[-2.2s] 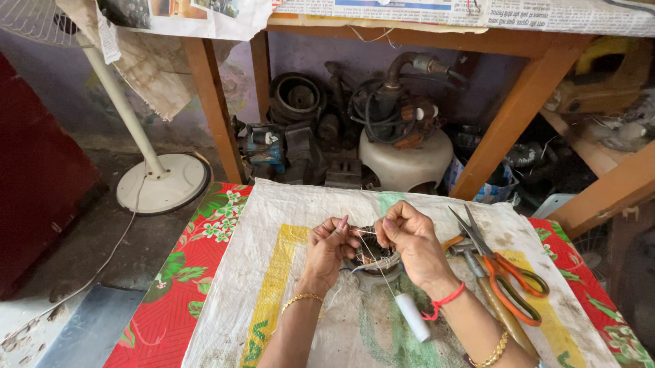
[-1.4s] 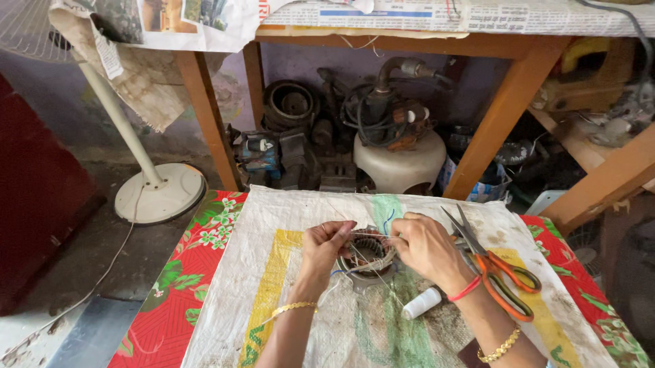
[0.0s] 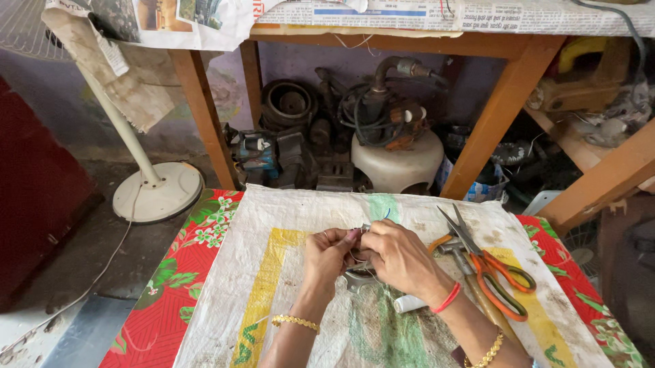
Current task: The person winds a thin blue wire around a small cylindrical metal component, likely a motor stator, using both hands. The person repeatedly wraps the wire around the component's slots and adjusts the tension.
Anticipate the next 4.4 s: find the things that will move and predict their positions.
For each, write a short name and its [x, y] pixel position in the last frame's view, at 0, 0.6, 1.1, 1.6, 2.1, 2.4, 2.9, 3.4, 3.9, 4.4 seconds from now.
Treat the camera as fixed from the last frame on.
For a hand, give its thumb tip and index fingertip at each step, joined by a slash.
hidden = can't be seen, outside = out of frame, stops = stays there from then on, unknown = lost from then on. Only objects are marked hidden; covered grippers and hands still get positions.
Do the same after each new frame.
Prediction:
white thread strand: [358, 251] [367, 252] [377, 254] [374, 248] [368, 249] [365, 246] [364, 251] [372, 239] [369, 239] [373, 230]
left hand: [354, 231]/[358, 237] [364, 236]/[365, 248] [369, 249]/[368, 253] [360, 238]/[363, 249] [362, 240]/[365, 248] [357, 239]/[360, 246] [356, 238]/[356, 248] [360, 240]/[361, 245] [357, 237]/[362, 244] [358, 236]/[360, 239]
right hand: [373, 255]/[367, 251] [373, 243]/[368, 237] [372, 252]/[366, 240] [379, 244]/[362, 217] [372, 239]/[371, 237] [375, 245]/[368, 241] [363, 260]/[374, 254] [373, 234]/[380, 234] [372, 231]/[380, 229] [385, 217]/[391, 220]

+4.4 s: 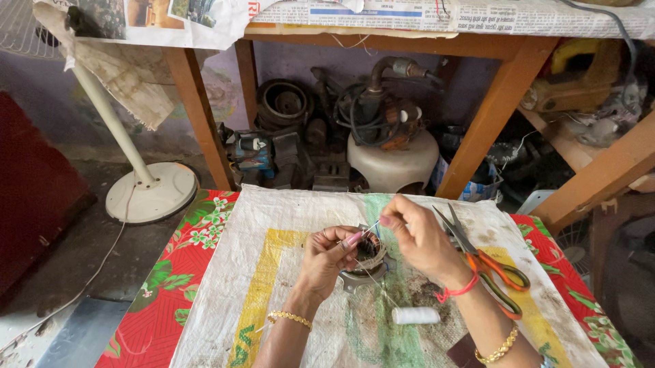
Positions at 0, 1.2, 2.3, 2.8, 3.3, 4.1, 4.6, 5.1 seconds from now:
white thread strand: [369, 230] [374, 234] [360, 234] [354, 233] [351, 237] [363, 244] [359, 239] [358, 239]
right hand: [382, 216]/[388, 220] [411, 212]/[416, 215] [368, 232]/[372, 230] [362, 239]/[364, 237] [371, 254]/[363, 252] [365, 239]/[364, 241] stops

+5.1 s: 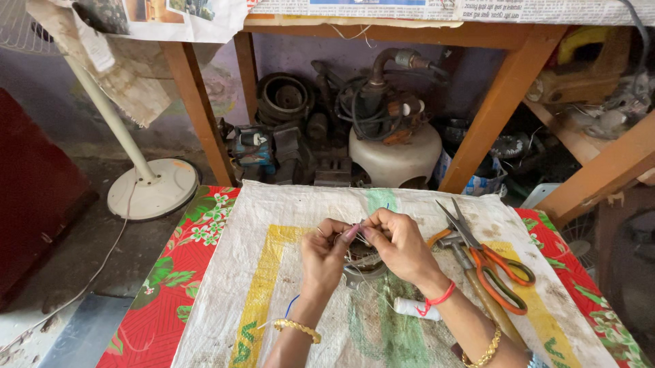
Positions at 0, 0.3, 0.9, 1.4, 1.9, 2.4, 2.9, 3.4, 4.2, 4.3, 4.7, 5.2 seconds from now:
white thread strand: [360, 234] [359, 237] [357, 235] [357, 232] [369, 222] [353, 237] [353, 235] [367, 220] [349, 240] [355, 240] [375, 224] [388, 239]
left hand: [353, 229]/[354, 231] [350, 231]/[349, 236] [351, 228]/[350, 238] [350, 233]/[351, 239] [351, 235]/[351, 240] [346, 234]/[347, 239] [345, 234]/[345, 239] [334, 227]/[334, 237] [334, 223]/[338, 231] [333, 223]/[338, 230] [345, 242]/[332, 217] [386, 235]/[393, 234]
right hand: [364, 231]/[363, 234] [360, 239]/[358, 242] [360, 240]/[365, 239] [359, 237]/[363, 236] [384, 213]/[384, 223] [358, 242]/[358, 235] [361, 238]/[361, 239] [402, 208]/[405, 215] [369, 234]/[370, 206] [362, 240]/[358, 224] [403, 219]/[393, 215] [403, 226]/[399, 230]

